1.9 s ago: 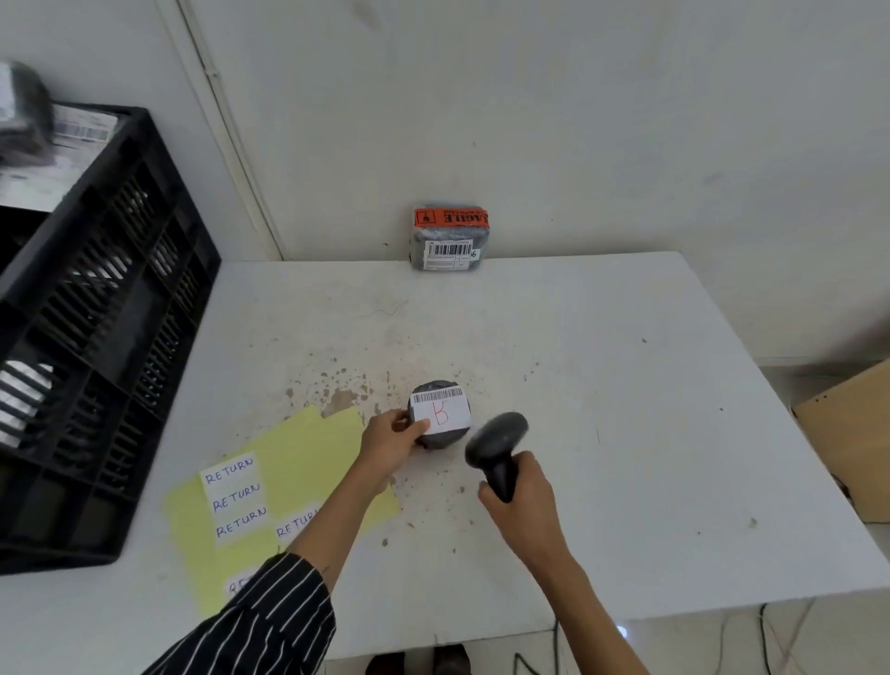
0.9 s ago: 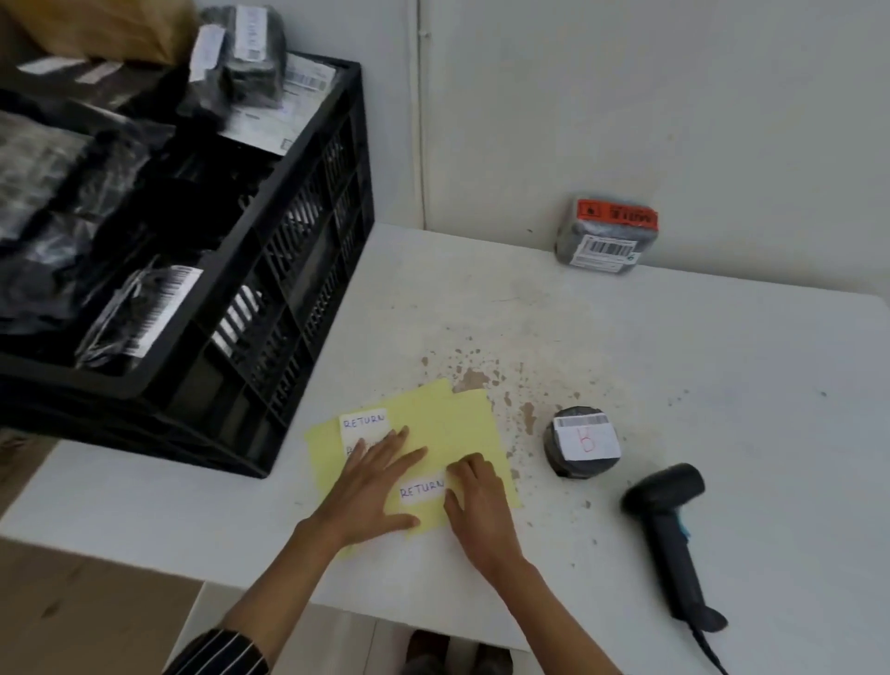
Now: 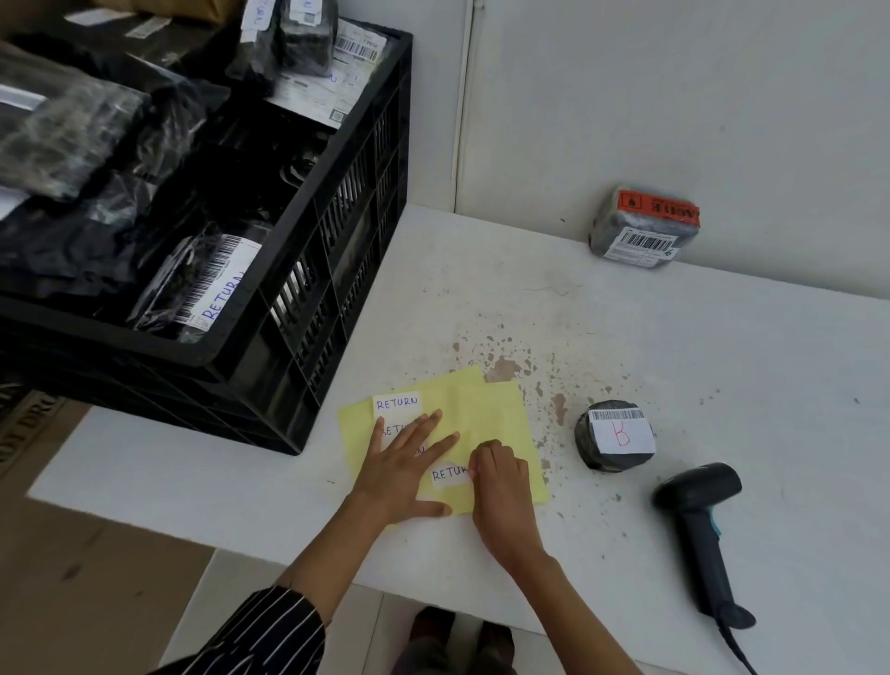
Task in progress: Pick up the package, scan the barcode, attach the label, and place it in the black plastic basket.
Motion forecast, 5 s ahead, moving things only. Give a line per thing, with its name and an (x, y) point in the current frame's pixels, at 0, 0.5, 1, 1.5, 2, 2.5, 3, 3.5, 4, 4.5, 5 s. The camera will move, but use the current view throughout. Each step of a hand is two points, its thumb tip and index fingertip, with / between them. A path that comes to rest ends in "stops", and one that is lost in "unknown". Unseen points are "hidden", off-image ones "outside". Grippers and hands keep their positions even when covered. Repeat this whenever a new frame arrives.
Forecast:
round black package: (615, 436) (615, 436) (615, 436) (615, 436) (615, 436) (614, 433) (605, 434) (608, 423) (599, 405) (488, 311) (207, 172)
white RETURN label: (453, 473) (452, 470) (451, 469) (482, 480) (628, 437) (618, 438) (602, 436) (602, 424) (589, 404) (483, 305) (203, 187)
left hand: (457, 509)/(461, 426) (450, 501)/(458, 419) (451, 500)/(458, 422) (442, 497)/(458, 416) (483, 440)/(486, 408) (584, 489)/(612, 447) (598, 442)/(580, 413) (603, 400)/(597, 388) (563, 361)/(578, 341) (433, 281)/(458, 278) (143, 244)/(77, 138)
right hand: (491, 486)/(472, 472) (471, 461)/(476, 443) (487, 476)/(470, 475) (502, 480)/(500, 483) (623, 437)/(638, 432) (621, 438)/(635, 429) (628, 422)/(632, 425) (609, 409)/(629, 399) (640, 404)/(615, 379) (533, 308)/(516, 292) (230, 133)/(202, 115)

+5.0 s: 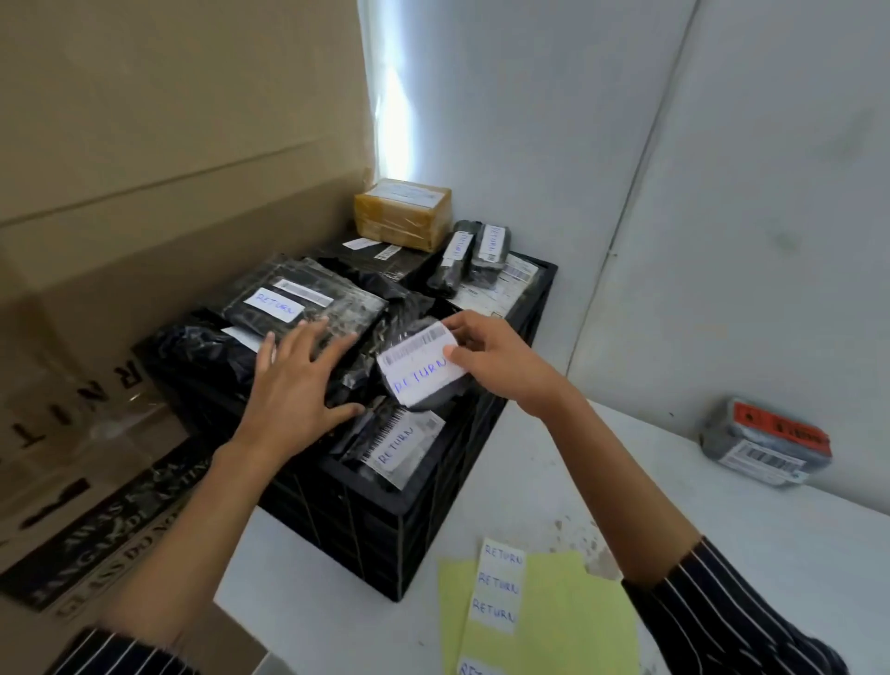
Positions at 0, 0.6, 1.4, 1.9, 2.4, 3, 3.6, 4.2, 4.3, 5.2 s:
round black package: (423, 365) (387, 446) stops
grey package with red fragile tape: (766, 443) (766, 443) (766, 443) (766, 443) (768, 444) (765, 553) (735, 646) (741, 658) (744, 654) (762, 664)
white RETURN label: (419, 374) (390, 464) stops
left hand: (364, 402)/(351, 331) (361, 390)/(355, 347) (657, 451)/(655, 454) (728, 430)/(700, 420) (751, 411)/(735, 414) (748, 519)/(706, 493) (744, 660)/(667, 578) (748, 670)/(667, 577) (752, 666)/(670, 573) (779, 673)/(683, 577)
right hand: (448, 346)/(433, 333) (395, 418)/(388, 409) (715, 486)/(716, 474) (804, 450)/(841, 461) (805, 446)/(798, 452) (845, 563)/(844, 573) outside outside outside outside

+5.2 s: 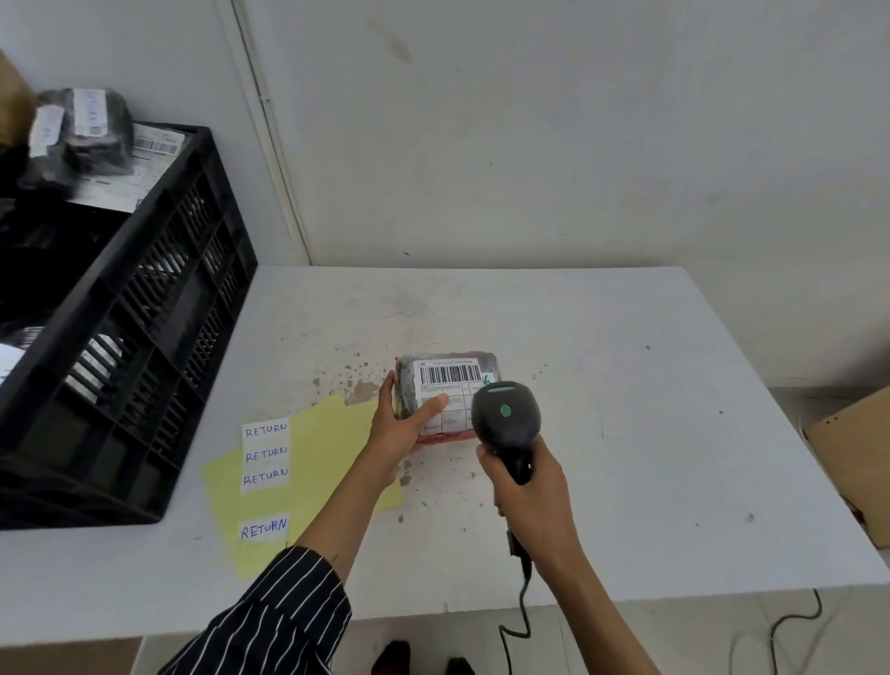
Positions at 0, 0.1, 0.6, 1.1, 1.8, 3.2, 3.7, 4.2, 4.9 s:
black barcode scanner: (512, 445) (526, 449) (560, 475) (568, 485) stops
grey package with red fragile tape: (448, 397) (452, 409) (469, 421) stops
white RETURN label: (264, 527) (264, 527) (264, 527) (264, 527) (275, 537) (274, 546) (318, 489) (468, 403) (460, 416)
yellow label backing sheets: (302, 480) (302, 480) (302, 480) (312, 472) (311, 465) (280, 469) (284, 463) (295, 461) (295, 461)
left hand: (446, 395)/(395, 369) (448, 405)/(400, 380) (459, 409)/(424, 398) (262, 469)/(284, 439) (270, 571)/(262, 527) (287, 581)/(289, 475) (279, 531)/(313, 463) (389, 430)/(390, 406) (438, 448)/(451, 411)
right hand: (480, 452)/(492, 449) (504, 463)/(519, 450) (547, 490)/(570, 479) (377, 505)/(372, 508) (302, 533)/(298, 525) (314, 550)/(290, 542) (349, 488)/(345, 489) (465, 406)/(488, 400) (457, 415)/(501, 397)

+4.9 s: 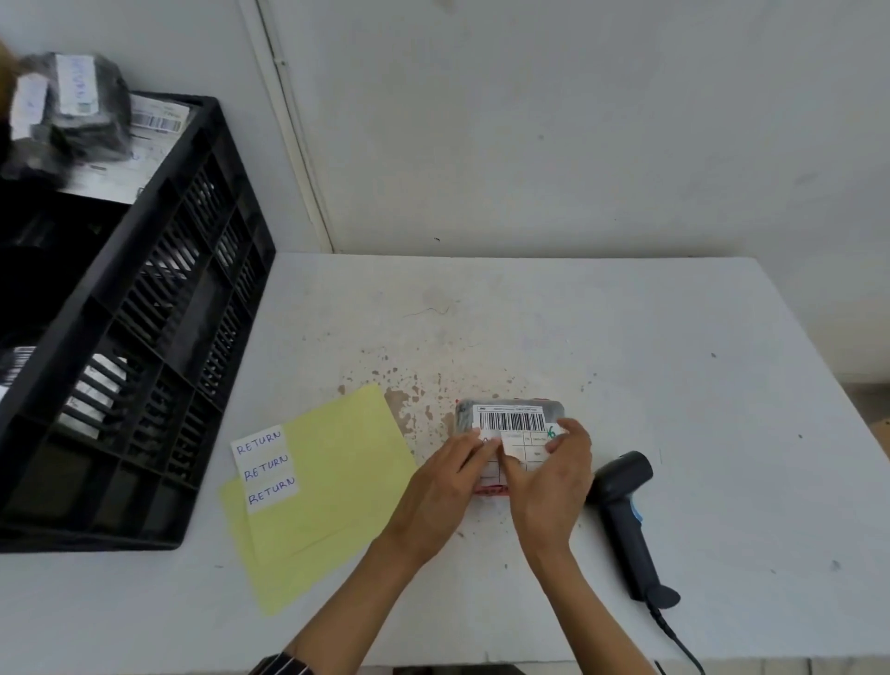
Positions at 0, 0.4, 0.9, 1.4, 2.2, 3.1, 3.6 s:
grey package with red fragile tape: (510, 443) (511, 446) (510, 445) (510, 446) (309, 325) outside outside
white RETURN label: (508, 448) (508, 448) (512, 441) (504, 441) (279, 333) outside outside
left hand: (480, 480)/(495, 440) (482, 481)/(478, 464) (491, 420)/(456, 396) (473, 414)/(457, 387) (226, 315)/(200, 272) outside outside
right hand: (501, 443)/(553, 423) (542, 438)/(554, 424) (518, 423)/(562, 407) (548, 424)/(549, 422) (368, 296)/(360, 268) outside outside

